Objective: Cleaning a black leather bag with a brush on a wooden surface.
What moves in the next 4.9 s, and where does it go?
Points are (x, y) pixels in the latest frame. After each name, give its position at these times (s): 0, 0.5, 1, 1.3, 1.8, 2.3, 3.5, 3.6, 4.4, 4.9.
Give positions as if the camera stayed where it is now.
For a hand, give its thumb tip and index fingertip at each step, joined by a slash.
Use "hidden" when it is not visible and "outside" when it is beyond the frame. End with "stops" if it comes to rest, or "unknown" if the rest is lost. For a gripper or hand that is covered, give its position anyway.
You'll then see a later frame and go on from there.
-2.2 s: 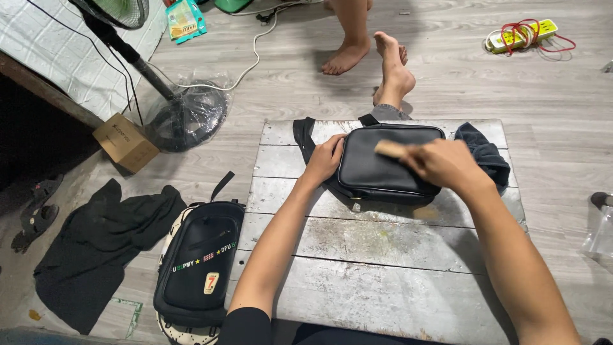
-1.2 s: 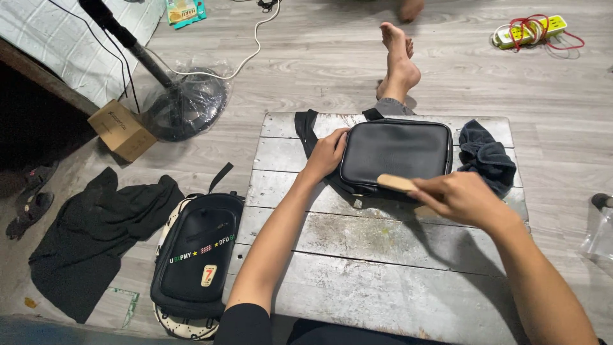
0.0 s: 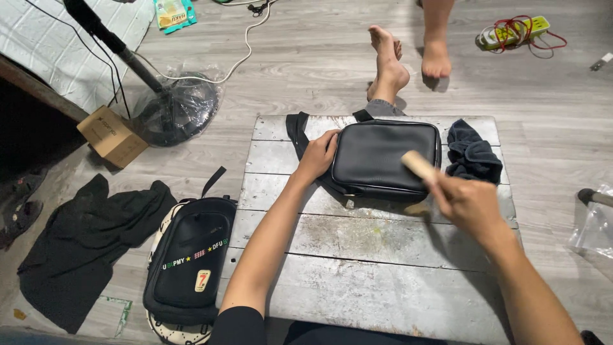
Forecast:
wooden cleaning brush: (427, 172) (414, 181) (425, 168) (438, 160) (419, 185) (436, 159) (424, 162) (399, 185) (410, 176) (396, 128)
left hand: (336, 137)/(341, 131) (317, 122)/(324, 114) (276, 100)/(257, 79) (344, 136)/(340, 122) (349, 143)/(345, 125) (349, 141)/(346, 124) (350, 140)/(346, 123) (350, 139)/(346, 122) (351, 141)/(346, 124) (337, 136)/(344, 125)
right hand: (430, 185)/(430, 177) (421, 188)/(421, 180) (427, 181)/(428, 172) (442, 170)/(442, 164) (434, 192)/(431, 180) (439, 172)/(440, 167) (426, 176)/(428, 175) (412, 187)/(412, 185) (424, 175)/(424, 174) (396, 136)/(405, 137)

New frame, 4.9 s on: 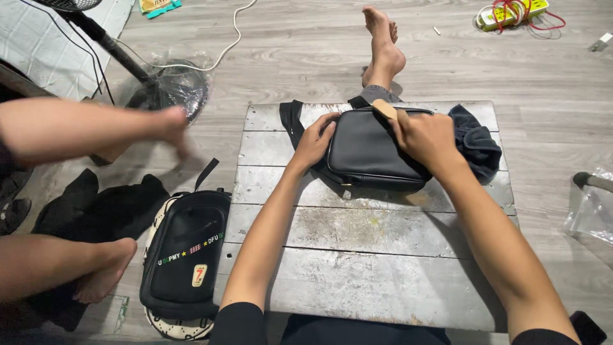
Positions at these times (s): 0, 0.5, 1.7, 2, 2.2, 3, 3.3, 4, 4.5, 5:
wooden cleaning brush: (394, 117) (351, 141) (396, 167) (414, 158) (425, 155) (415, 169) (409, 170) (414, 167) (419, 172) (435, 151)
left hand: (333, 126)/(340, 114) (326, 129)/(335, 110) (326, 132)/(344, 122) (325, 138)/(332, 135) stops
right hand: (394, 126)/(403, 127) (358, 145)/(366, 143) (406, 171)/(403, 162) (420, 167)/(420, 160) (430, 162)/(429, 152) (430, 177)/(425, 166) (422, 177)/(416, 165) (423, 175)/(420, 165) (431, 179)/(427, 167) (439, 165)/(438, 157)

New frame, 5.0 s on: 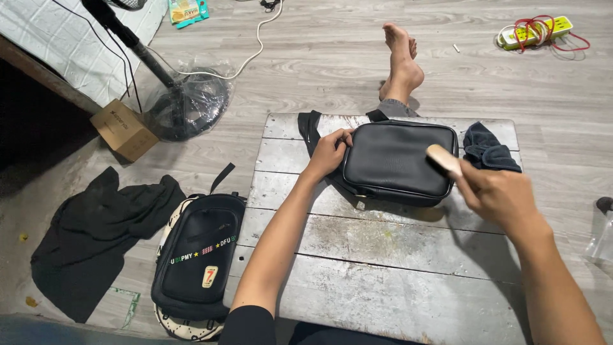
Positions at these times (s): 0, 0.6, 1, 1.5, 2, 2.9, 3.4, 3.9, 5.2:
wooden cleaning brush: (451, 165) (360, 229) (358, 232) stops
dark blue cleaning cloth: (489, 150) (489, 150) (489, 150) (489, 150) (471, 153) (371, 165) (364, 171) (368, 148) (374, 176)
left hand: (342, 146)/(348, 147) (341, 142)/(353, 141) (340, 143)/(352, 140) (350, 141)/(354, 131) (353, 138)/(355, 127) (354, 138)/(360, 129) (353, 141)/(359, 130) (346, 145)/(356, 136) (348, 143)/(359, 128)
right hand: (456, 179)/(454, 171) (369, 232)/(360, 221) (364, 237)/(356, 226) (469, 150)/(486, 126) (467, 160)/(471, 143) (384, 177)/(364, 167) (384, 181)/(362, 177) (380, 162)/(361, 151) (403, 193)/(382, 183)

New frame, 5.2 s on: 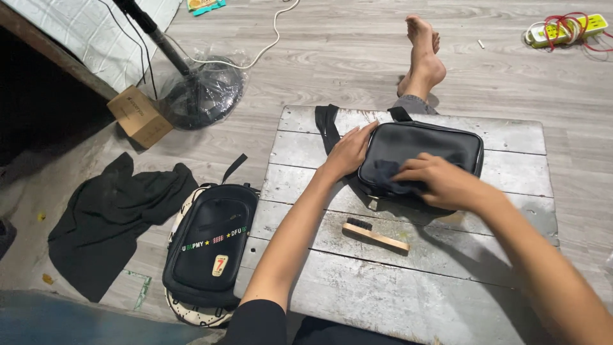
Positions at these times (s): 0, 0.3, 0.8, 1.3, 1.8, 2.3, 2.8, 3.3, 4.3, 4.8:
black leather bag: (420, 164) (423, 164) (420, 165) (419, 163) (422, 163) (421, 162) (422, 162) (421, 161) (420, 159) (403, 141)
dark blue cleaning cloth: (397, 178) (384, 175) (429, 186) (398, 179) (378, 177) (414, 127) (444, 134) (415, 178) (505, 148) (516, 159)
left hand: (365, 139)/(378, 123) (367, 140)/(383, 122) (368, 136)/(383, 122) (367, 136)/(382, 123) (367, 137)/(382, 123) (366, 139)/(379, 123) (367, 141)/(375, 122) (366, 140)/(374, 122) (442, 206)/(463, 160) (408, 192)/(411, 148)
right hand: (422, 194)/(401, 183) (407, 186)/(383, 175) (465, 196)/(435, 186) (434, 194)/(407, 182) (409, 191)/(382, 179) (426, 145)/(406, 130) (460, 154)/(439, 133) (452, 197)/(415, 177) (497, 143)/(513, 132) (397, 231)/(402, 213)

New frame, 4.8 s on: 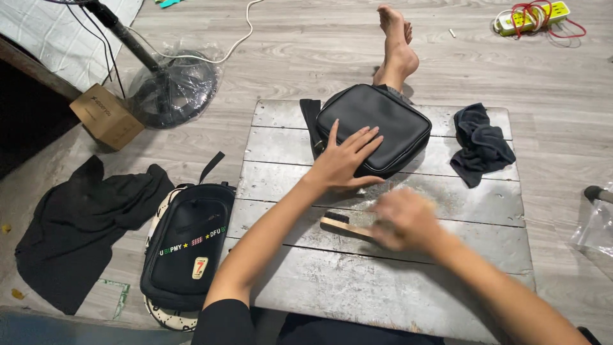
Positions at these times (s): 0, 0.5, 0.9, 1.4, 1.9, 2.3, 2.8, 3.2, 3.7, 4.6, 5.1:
wooden cleaning brush: (352, 229) (368, 208) (382, 175) (417, 140) (409, 149) (425, 143) (376, 181) (395, 165) (398, 162) (425, 141) (365, 186)
left hand: (381, 182)/(383, 138) (382, 160)/(377, 132) (367, 155)/(368, 132) (367, 153)/(367, 131) (363, 152)/(366, 131) (361, 150)/(364, 129) (361, 150)/(366, 128) (361, 151)/(366, 132) (362, 151)/(367, 133) (358, 153)/(366, 135) (354, 150)/(363, 135)
right hand: (370, 221)/(375, 203) (379, 214)/(380, 212) (387, 176)/(397, 177) (403, 155)/(402, 161) (405, 156)/(405, 167) (410, 156)/(409, 163) (386, 181)/(390, 186) (397, 172)/(399, 174) (389, 176)/(394, 179) (408, 153)/(409, 164) (372, 186)/(381, 189)

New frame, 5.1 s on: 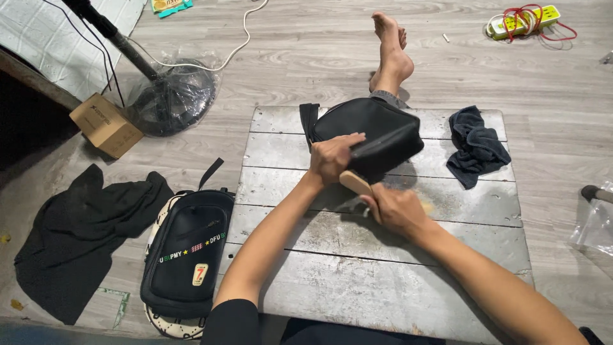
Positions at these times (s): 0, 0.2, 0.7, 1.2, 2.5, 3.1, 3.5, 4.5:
wooden cleaning brush: (364, 190) (400, 155) (414, 154) (393, 167) (378, 180) (389, 173) (397, 168) (423, 147)
left hand: (352, 154)/(361, 139) (352, 141)/(357, 147) (373, 180)/(376, 148) (366, 158)/(365, 133) (363, 160)/(366, 137) stops
right hand: (371, 189)/(380, 192) (391, 168)/(400, 174) (410, 161)/(414, 172) (388, 177)/(396, 181) (384, 182)/(393, 184) (389, 176)/(397, 180) (390, 176)/(400, 182) (407, 158)/(411, 164)

